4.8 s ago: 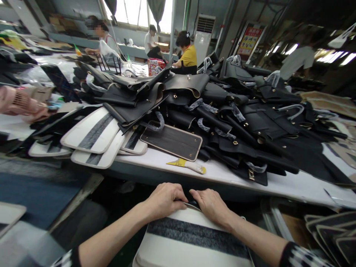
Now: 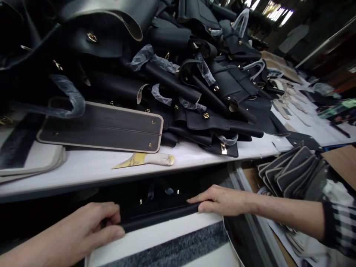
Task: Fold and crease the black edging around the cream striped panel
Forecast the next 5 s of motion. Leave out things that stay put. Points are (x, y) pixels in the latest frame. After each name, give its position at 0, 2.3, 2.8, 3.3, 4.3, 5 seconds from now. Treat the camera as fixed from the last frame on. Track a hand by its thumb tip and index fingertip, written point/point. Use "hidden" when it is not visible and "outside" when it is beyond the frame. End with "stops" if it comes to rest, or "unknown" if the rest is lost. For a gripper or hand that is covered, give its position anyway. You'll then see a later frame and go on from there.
cream striped panel with black leather edging: (164, 248) (170, 264) outside outside outside outside
left hand: (124, 227)/(114, 235) outside unknown
right hand: (199, 210)/(188, 202) (183, 266)/outside unknown

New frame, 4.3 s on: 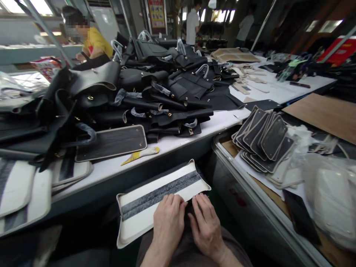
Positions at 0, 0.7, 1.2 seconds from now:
left hand: (182, 202)/(183, 208) (170, 210)/(172, 216) (154, 223)/(154, 228)
right hand: (194, 215)/(192, 199) (181, 225)/(179, 209) (171, 233)/(167, 217)

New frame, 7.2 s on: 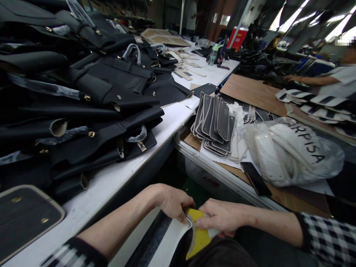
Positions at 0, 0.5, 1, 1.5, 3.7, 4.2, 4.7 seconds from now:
cream striped panel with black leather edging: (147, 245) (149, 242) (146, 246) outside (144, 248) (152, 204) (159, 217)
yellow creasing tool with white handle: (203, 231) (197, 238) (177, 244) (172, 262) hidden hidden (161, 184)
left hand: (185, 229)/(195, 211) (180, 227)/(195, 213) (185, 228)/(192, 219) (191, 237)/(189, 222) (149, 204)/(159, 205) (160, 208)/(164, 189) (167, 225)/(166, 191)
right hand: (198, 226)/(210, 234) (192, 227)/(198, 242) (176, 227)/(182, 252) (171, 242)/outside unknown

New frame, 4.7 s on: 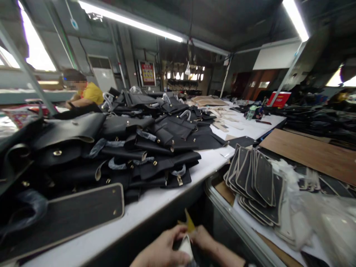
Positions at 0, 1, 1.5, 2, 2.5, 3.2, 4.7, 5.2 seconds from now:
cream striped panel with black leather edging: (185, 256) outside outside outside outside outside outside outside
yellow creasing tool with white handle: (190, 225) (195, 222) (195, 224) (195, 225) (196, 228) (199, 237) (176, 223) (171, 248)
left hand: (193, 266)/(194, 232) (187, 241)/(189, 220) (188, 237)/(194, 223) (187, 236)/(195, 224) (186, 241)/(194, 228) (187, 245)/(193, 239) (179, 241)/(183, 239) (104, 256)/outside
right hand: (194, 219)/(196, 230) (180, 222)/(190, 219) (179, 225)/(190, 221) (179, 225)/(189, 222) (179, 226)/(189, 226) (183, 231)/(191, 233) (181, 225)/(175, 228) (160, 236)/(170, 237)

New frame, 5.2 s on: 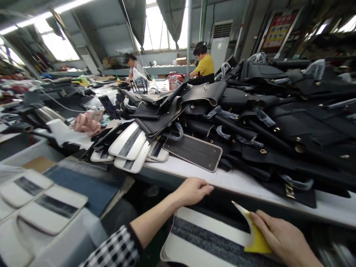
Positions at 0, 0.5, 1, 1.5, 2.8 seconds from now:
cream striped panel with black leather edging: (214, 243) (204, 241) (196, 234) hidden (191, 239)
yellow creasing tool with white handle: (259, 237) (196, 203) (182, 197) (179, 197) (186, 203)
left hand: (213, 188)/(209, 196) (190, 209)/(192, 210) (180, 200)/(182, 201) unknown
right hand: (252, 217)/(257, 227) (186, 191)/(193, 196) (169, 190)/(179, 194) (164, 196)/(176, 196) (169, 203)/(180, 203)

